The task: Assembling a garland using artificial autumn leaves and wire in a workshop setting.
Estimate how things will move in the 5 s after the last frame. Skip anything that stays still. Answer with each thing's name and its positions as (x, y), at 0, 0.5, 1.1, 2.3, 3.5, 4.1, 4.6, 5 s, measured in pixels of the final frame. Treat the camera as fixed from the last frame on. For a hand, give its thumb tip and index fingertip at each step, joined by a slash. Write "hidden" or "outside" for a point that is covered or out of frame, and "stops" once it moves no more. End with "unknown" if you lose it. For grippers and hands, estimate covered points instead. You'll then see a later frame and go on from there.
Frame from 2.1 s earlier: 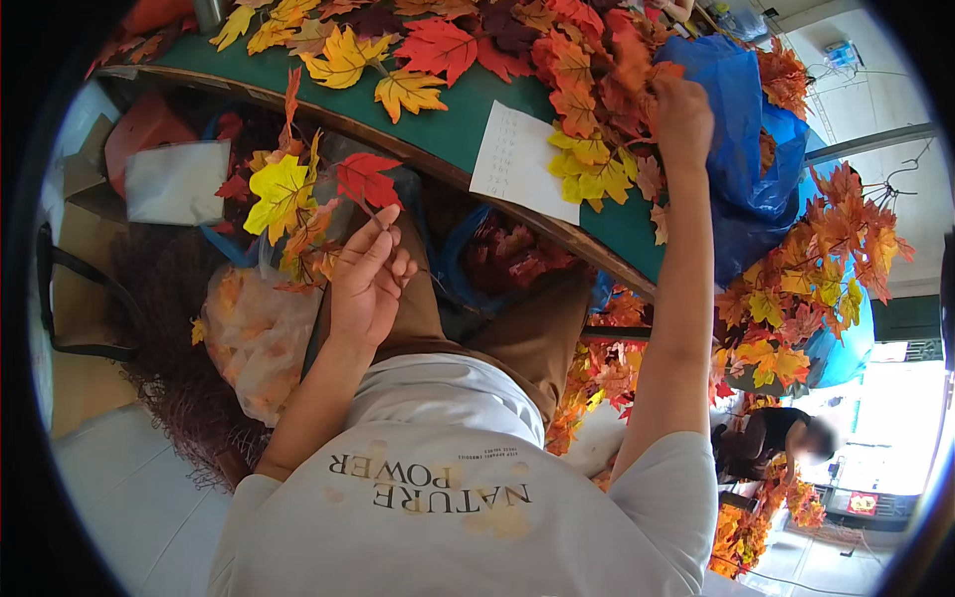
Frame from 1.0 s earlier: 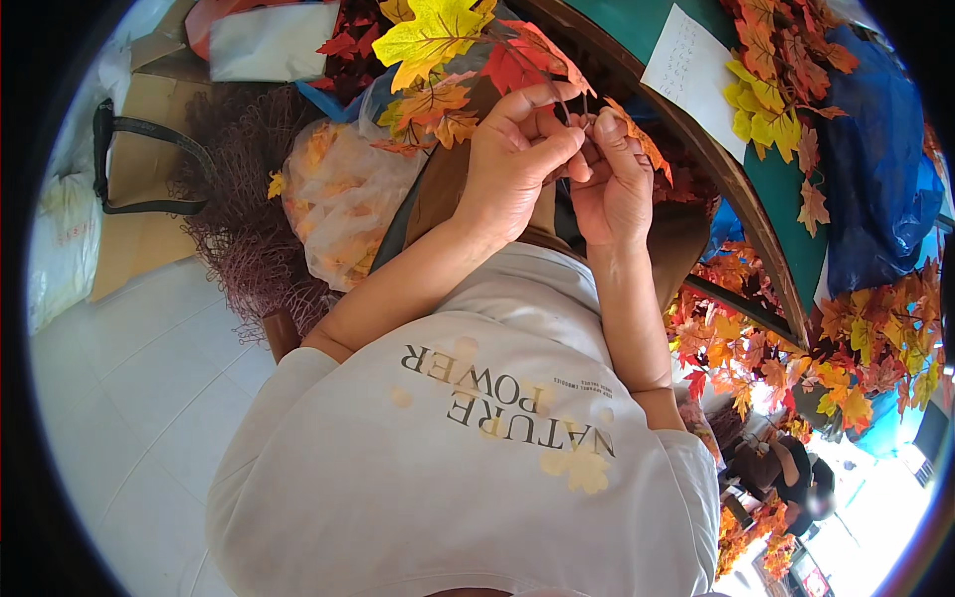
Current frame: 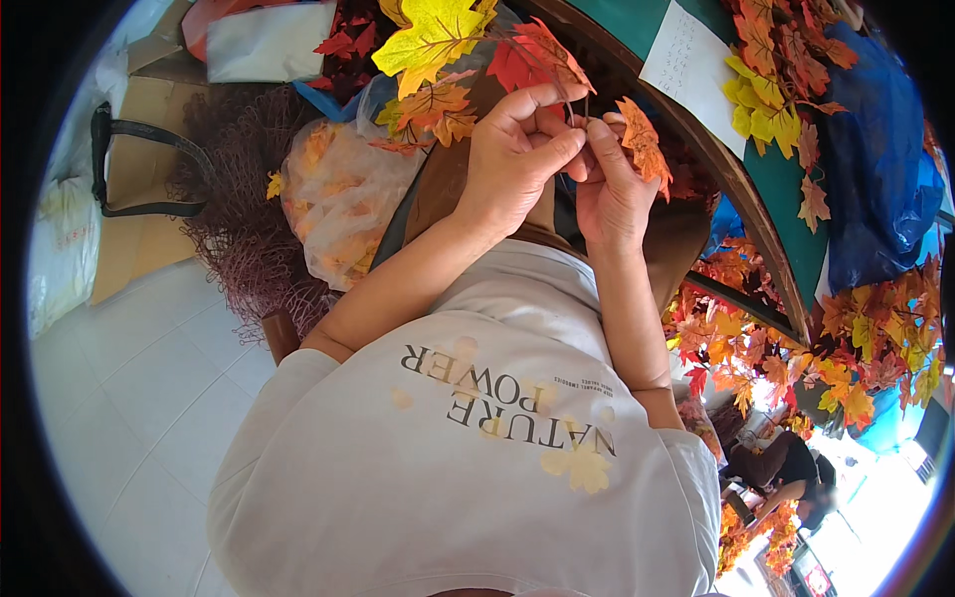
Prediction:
wire garland with autumn leaves: (455, 82) (453, 83) (442, 76) (436, 32) (432, 42) (437, 42) (440, 50) (450, 61)
orange and pink leaf sprig: (603, 107) (613, 116) (565, 80) (416, 32) (420, 64) (431, 59) (449, 24) (484, 30)
red and maroon leaf sprig: outside outside outside outside outside outside (669, 52) (610, 94)
left hand: (581, 135)/(579, 94) (585, 139)/(579, 103) (551, 105)/(556, 91) (483, 86)/(485, 78) (504, 91)/(504, 81) (516, 96)/(518, 83) (547, 93)/(544, 77) (561, 104)/(558, 82)
right hand: (605, 124)/(605, 112) (608, 134)/(611, 125) (597, 136)/(589, 101) (786, 165)/(794, 152) outside outside (657, 59)/(649, 43) (599, 97)/(594, 79)

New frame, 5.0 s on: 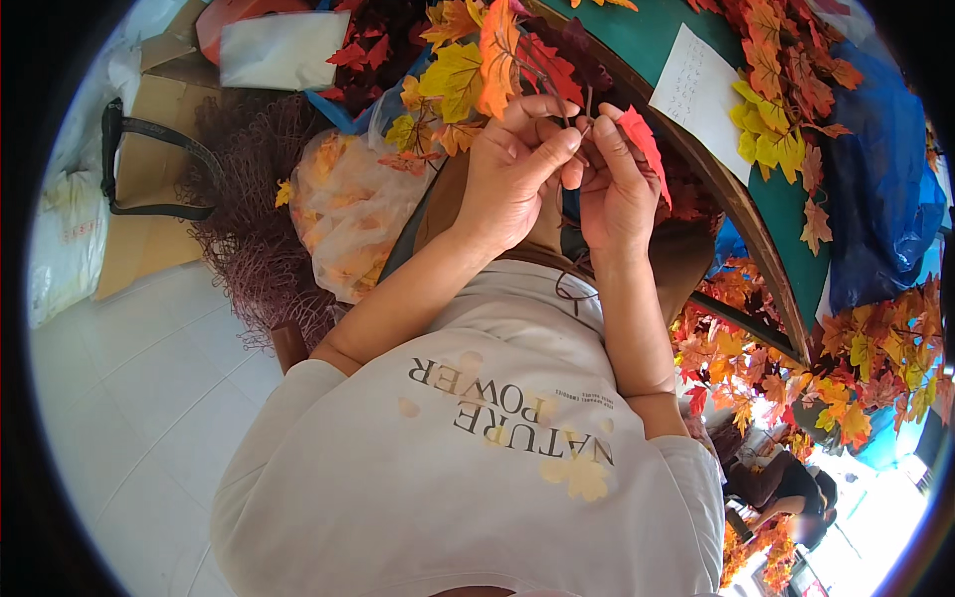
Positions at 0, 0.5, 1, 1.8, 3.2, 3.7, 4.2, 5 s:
orange and pink leaf sprig: (500, 57) (507, 65) (519, 61) (530, 65) (557, 71) (566, 70) (555, 72) (468, 126)
red and maroon leaf sprig: (619, 122) (622, 128) (619, 130) (620, 131) (618, 136) (616, 140) (615, 142) (544, 57)
left hand: (572, 133)/(570, 111) (571, 137)/(572, 109) (574, 139)/(578, 112) (573, 137)/(574, 119) (578, 149)/(583, 130) (577, 149)/(585, 131) (573, 147)/(580, 132) (546, 139)/(554, 121)
right hand: (609, 125)/(605, 107) (603, 129)/(602, 112) (602, 136)/(593, 126) (607, 141)/(588, 135) (599, 144)/(584, 138) (603, 149)/(581, 131) (593, 155)/(585, 143) (572, 164)/(571, 149)

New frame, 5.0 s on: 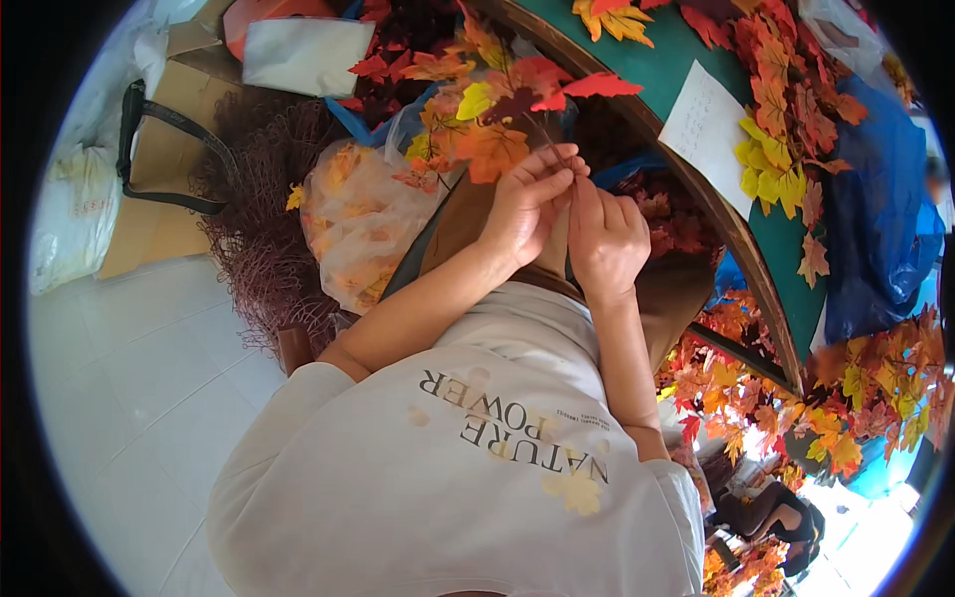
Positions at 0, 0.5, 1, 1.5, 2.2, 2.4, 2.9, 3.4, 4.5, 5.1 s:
wire garland with autumn leaves: (480, 112) (499, 121) (531, 127) (518, 144) (542, 149) (542, 150) (542, 160) (523, 150) (541, 162) (550, 161)
orange and pink leaf sprig: (489, 149) (487, 149) (523, 143) (543, 173) (576, 206) (575, 208) (571, 209) (555, 182) (548, 174) (556, 168)
red and maroon leaf sprig: (567, 90) (534, 85) (603, 114) (654, 178) (667, 246) (667, 247) (672, 247) (665, 205) (663, 194) (671, 198)
small peach leaf sprig: (813, 236) (813, 236) (807, 239) (826, 340) (673, 290) (673, 294) (685, 285) (667, 240) (647, 225) (651, 228)
left hand: (563, 168)/(571, 152) (541, 159)/(554, 149) (562, 169)/(575, 160) (621, 242)/(623, 228) (640, 280)/(639, 267) (642, 286)/(641, 274) (639, 289)/(639, 281) (629, 258)/(636, 236) (623, 256)/(633, 225) (626, 249)/(636, 217)
right hand: (585, 194)/(586, 180) (756, 247)/(772, 238) (823, 239)/(827, 235) (825, 330)/(823, 324) (676, 293)/(665, 277) (672, 295)/(661, 286) (679, 293)/(671, 282) (649, 255)/(655, 241) (643, 245)/(640, 235) (636, 247)/(641, 236)

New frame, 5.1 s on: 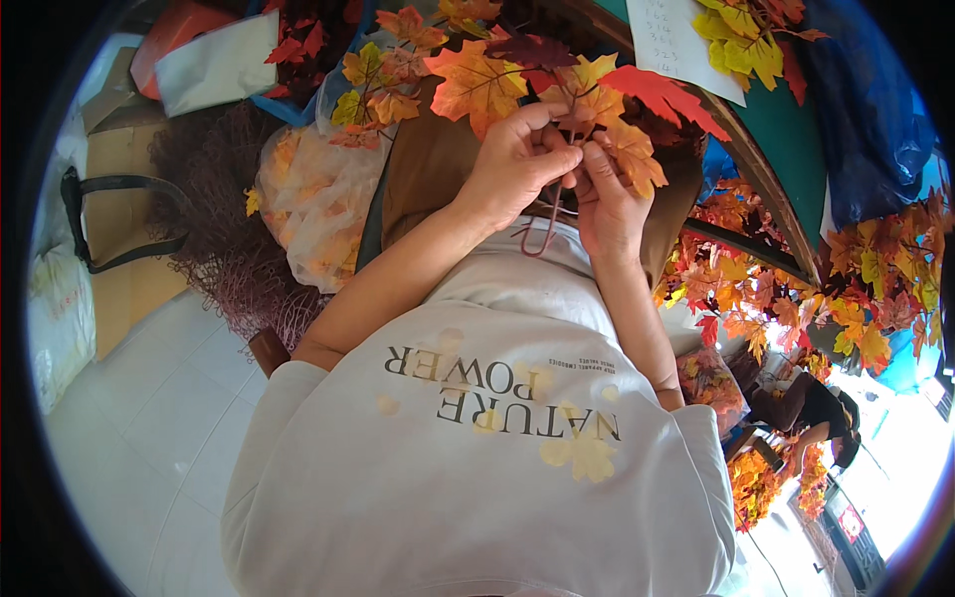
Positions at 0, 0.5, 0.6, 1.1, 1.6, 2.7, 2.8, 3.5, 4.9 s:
wire garland with autumn leaves: (466, 78) (428, 61) (400, 53) (399, 57) (411, 49) (406, 28) (405, 29) (400, 30) (398, 45)
red and maroon leaf sprig: (619, 82) outside (393, 4) outside (377, 42) outside outside outside outside
small peach leaf sprig: (609, 122) (528, 48) (491, 26) (495, 24) (454, 41) (478, 9) (476, 9) outside hidden
pink and orange veined leaf sprig: hidden hidden hidden hidden hidden outside outside outside (552, 56)
left hand: (580, 150)/(585, 112) (504, 82)/(503, 63) (477, 62)/(474, 42) (505, 81)/(501, 45) (541, 123)/(547, 108) (496, 91)/(507, 73) (495, 91)/(507, 72) (487, 89)/(499, 59) (525, 97)/(512, 77)
right hand: (595, 146)/(598, 133) (567, 134)/(542, 110) (552, 138)/(521, 120) (544, 142)/(536, 109) (565, 133)/(576, 107) outside outside outside (557, 71)/(555, 72)

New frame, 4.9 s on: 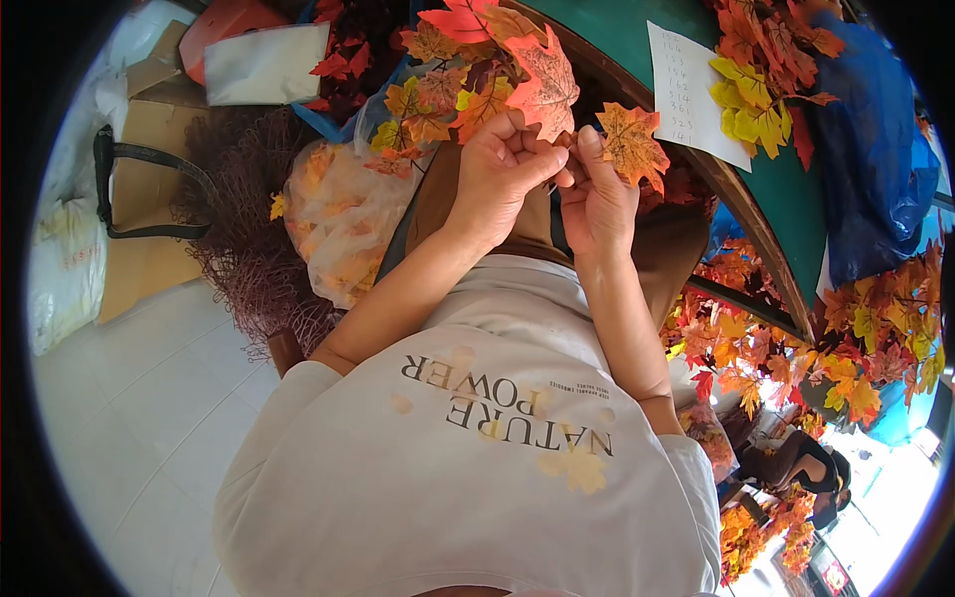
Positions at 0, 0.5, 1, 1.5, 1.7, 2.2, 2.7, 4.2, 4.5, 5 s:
wire garland with autumn leaves: (455, 87) (454, 86) (472, 77) (476, 87) (476, 86) (468, 80) (456, 64) (452, 82) (441, 70) (455, 82)
small peach leaf sprig: hidden hidden (554, 28) (574, 34) (575, 31) (555, 37) (509, 33) hidden hidden hidden
pink and orange veined leaf sprig: (588, 116) (587, 116) (595, 123) (597, 127) (597, 126) (584, 121) (555, 81) (544, 90) (536, 52) (551, 69)
yellow two-leaf sprig: hidden hidden hidden hidden hidden hidden hidden outside outside (635, 118)
left hand: (560, 152)/(551, 132) (558, 152)/(549, 133) (559, 147)/(551, 129) (554, 150)/(555, 130) (554, 146)/(554, 130) (542, 145)/(542, 128) (512, 120)/(516, 99) (503, 118)/(504, 104) (489, 86)/(504, 72) (495, 92)/(518, 87)
right hand: (591, 131)/(589, 131) (591, 131)/(587, 130) (585, 142)/(576, 139) (578, 151)/(572, 147) (578, 149)/(572, 145) (570, 146)/(563, 146) outside outside outside (622, 130)/(609, 126)

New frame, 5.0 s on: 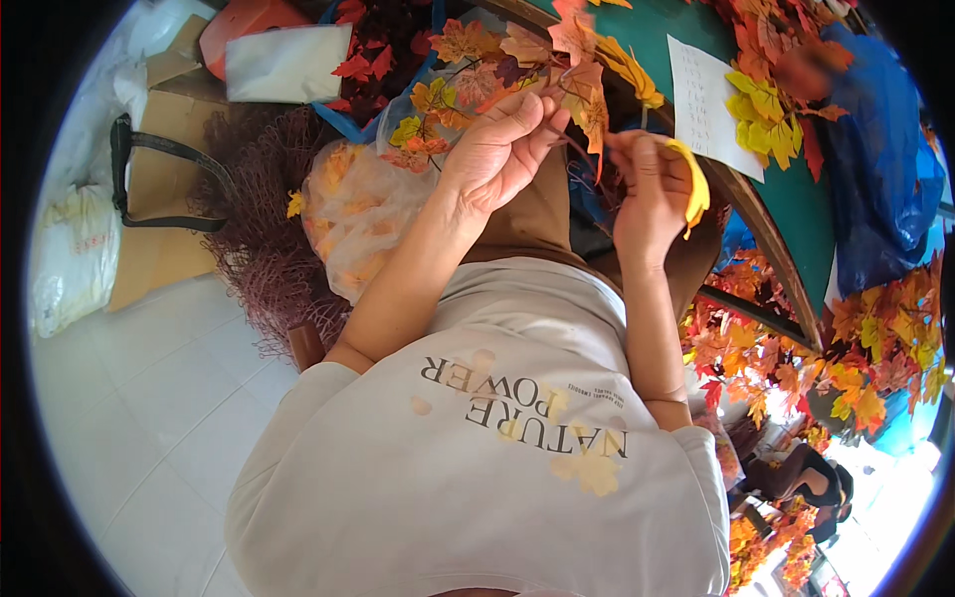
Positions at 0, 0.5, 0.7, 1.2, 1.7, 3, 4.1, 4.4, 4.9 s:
wire garland with autumn leaves: (489, 85) (526, 123) (523, 122) (513, 127) (533, 142) (522, 134) (523, 131) stops
pink and orange veined leaf sprig: (582, 78) (642, 134) hidden hidden hidden hidden hidden hidden hidden
yellow two-leaf sprig: (660, 127) (681, 192) (661, 195) (613, 181) (650, 158) (651, 165) (653, 177) (652, 171) (657, 180)
left hand: (528, 97)/(550, 93) (624, 155)/(624, 125) (619, 153)/(628, 147) (604, 154)/(613, 153) (630, 178)/(644, 165) (623, 180)/(618, 169) (622, 187)/(618, 175) (623, 188)/(617, 176) (629, 193)/(636, 181)
right hand: (648, 138)/(635, 134) (649, 191)/(639, 197) (637, 213)/(651, 202) (588, 197)/(598, 179) (650, 180)/(640, 174) (641, 191)/(625, 171) (635, 191)/(629, 196) (632, 194)/(624, 176) (643, 197)/(632, 188)

